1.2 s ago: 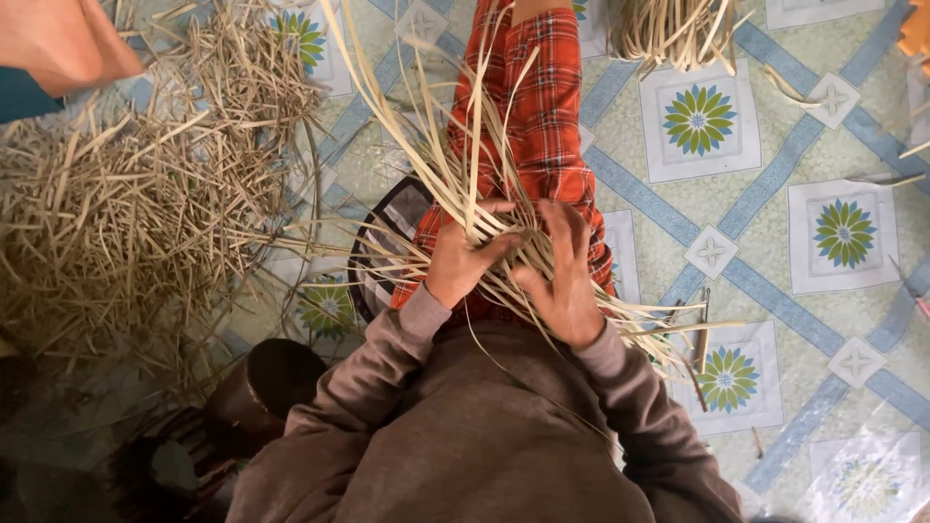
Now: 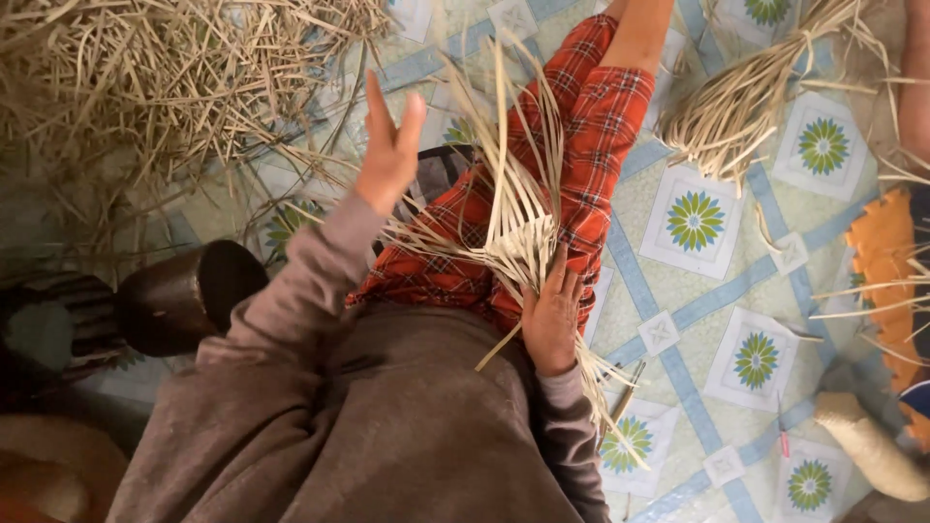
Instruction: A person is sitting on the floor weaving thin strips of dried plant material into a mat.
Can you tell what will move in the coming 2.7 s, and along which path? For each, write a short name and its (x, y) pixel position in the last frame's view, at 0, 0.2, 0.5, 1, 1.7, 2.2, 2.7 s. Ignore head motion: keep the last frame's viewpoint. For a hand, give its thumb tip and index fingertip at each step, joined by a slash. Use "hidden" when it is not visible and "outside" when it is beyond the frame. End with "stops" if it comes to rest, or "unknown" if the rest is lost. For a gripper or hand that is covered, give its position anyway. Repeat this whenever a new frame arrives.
left hand: (419, 99)/(379, 76) (497, 223)/(486, 214) (504, 221)/(503, 230) (512, 233)/(497, 245) (539, 227)/(524, 229) (525, 230)/(520, 223) (523, 215)/(513, 224)
right hand: (524, 284)/(565, 244) (525, 279)/(571, 243) (526, 280)/(575, 246) (524, 288)/(574, 249) (499, 294)/(571, 245) (578, 378)/(605, 337) (643, 354)/(726, 315)

